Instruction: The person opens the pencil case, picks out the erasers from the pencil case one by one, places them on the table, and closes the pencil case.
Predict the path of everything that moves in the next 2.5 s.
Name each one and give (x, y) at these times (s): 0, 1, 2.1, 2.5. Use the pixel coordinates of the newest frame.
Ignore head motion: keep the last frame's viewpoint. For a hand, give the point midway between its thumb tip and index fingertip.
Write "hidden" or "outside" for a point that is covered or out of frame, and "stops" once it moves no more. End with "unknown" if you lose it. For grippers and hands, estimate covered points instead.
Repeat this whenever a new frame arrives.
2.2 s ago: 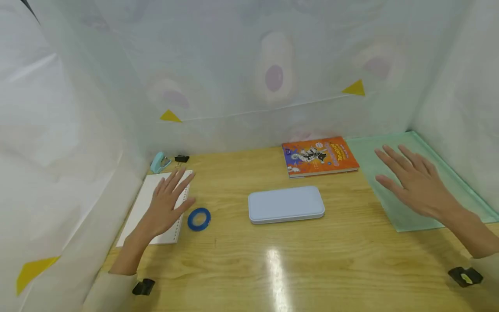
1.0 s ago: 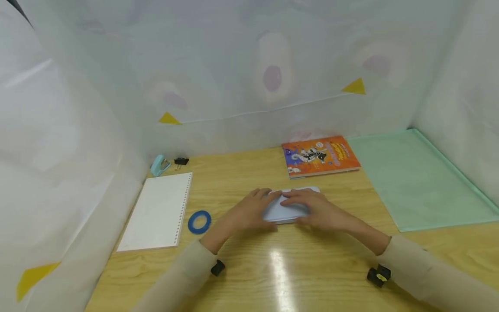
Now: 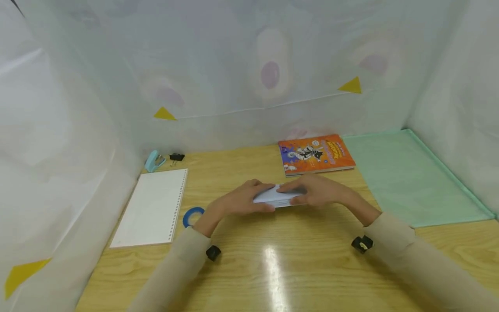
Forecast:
left hand: (276, 195) (274, 189) (273, 202) (249, 190)
right hand: (286, 196) (280, 189) (304, 195) (311, 173)

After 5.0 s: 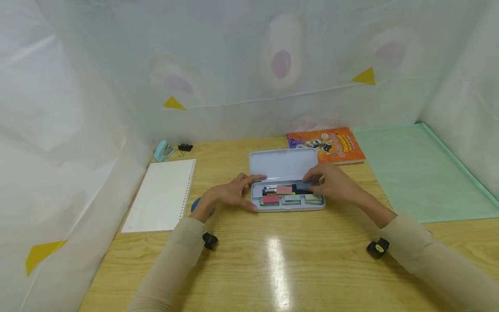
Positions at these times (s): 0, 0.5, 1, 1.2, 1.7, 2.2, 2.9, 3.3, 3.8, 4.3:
dark blue-gray eraser: (304, 185) (323, 175) (330, 177) stops
light pink eraser: (284, 189) (284, 189) (284, 189) (284, 189) (284, 189) (284, 189) (284, 190) (290, 185) (326, 172) (352, 171)
right hand: (310, 186) (329, 174) (337, 175) (340, 173) (328, 174) (292, 189) (286, 190) (291, 185) (329, 169) (357, 167)

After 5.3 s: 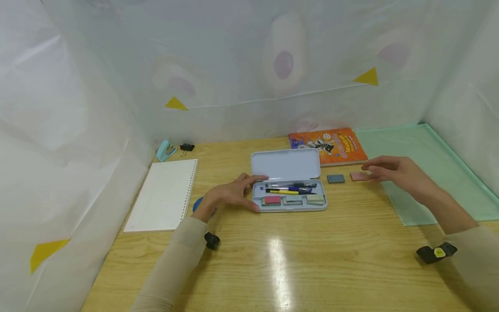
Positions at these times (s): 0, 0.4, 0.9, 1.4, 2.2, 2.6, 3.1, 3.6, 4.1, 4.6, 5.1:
pale green eraser: (315, 198) (315, 198) (315, 197) (315, 199) (337, 179) (335, 185) stops
right hand: (368, 167) (334, 187) (318, 198) (318, 199) (343, 177) (341, 181) (345, 183) (345, 181) (322, 196) (318, 202) (320, 202)

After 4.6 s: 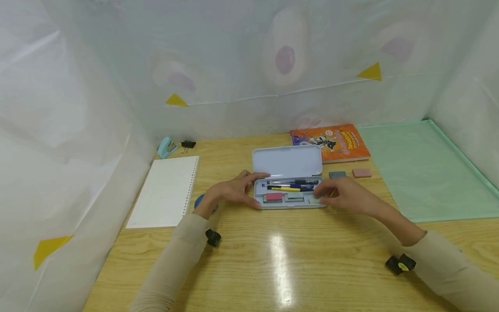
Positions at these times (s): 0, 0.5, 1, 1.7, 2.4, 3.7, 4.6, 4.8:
whitish green eraser: (317, 199) (316, 200) (315, 200) (333, 183) (361, 177) hidden (365, 183) (365, 183)
right hand: (320, 199) (322, 199) (321, 200) (339, 179) (369, 173) (334, 187) (299, 198) (300, 197)

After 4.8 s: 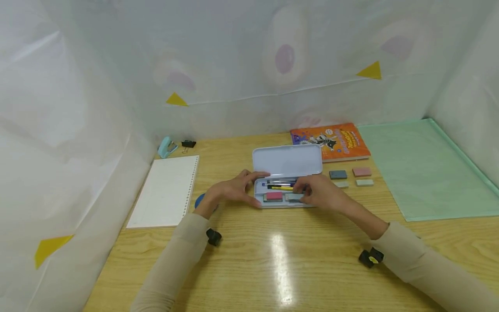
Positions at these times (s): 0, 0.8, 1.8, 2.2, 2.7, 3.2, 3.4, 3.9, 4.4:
light blue eraser: (295, 197) (321, 181) (340, 190) (343, 193) stops
right hand: (300, 197) (326, 181) (347, 190) (354, 185) (324, 192) (301, 201) (300, 202) (300, 198) (297, 198)

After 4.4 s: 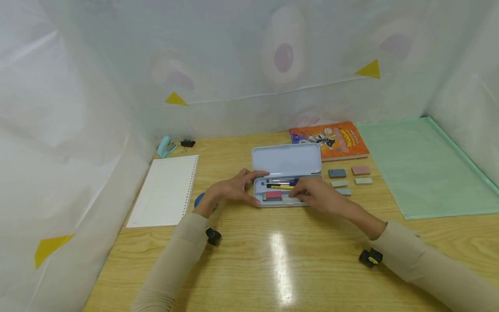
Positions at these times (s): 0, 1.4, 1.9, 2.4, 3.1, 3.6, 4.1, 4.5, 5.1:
white eraser: (292, 198) (324, 185) (359, 185) (366, 189) (367, 190) (368, 191) (368, 191) (368, 191) hidden
bright pink eraser: (273, 195) (273, 195) (273, 195) (273, 195) (273, 195) (273, 195) (273, 195) (277, 192) (329, 188)
right hand: (296, 197) (335, 182) (368, 182) (376, 184) (347, 180) (290, 193) (277, 194) (281, 189) (332, 186)

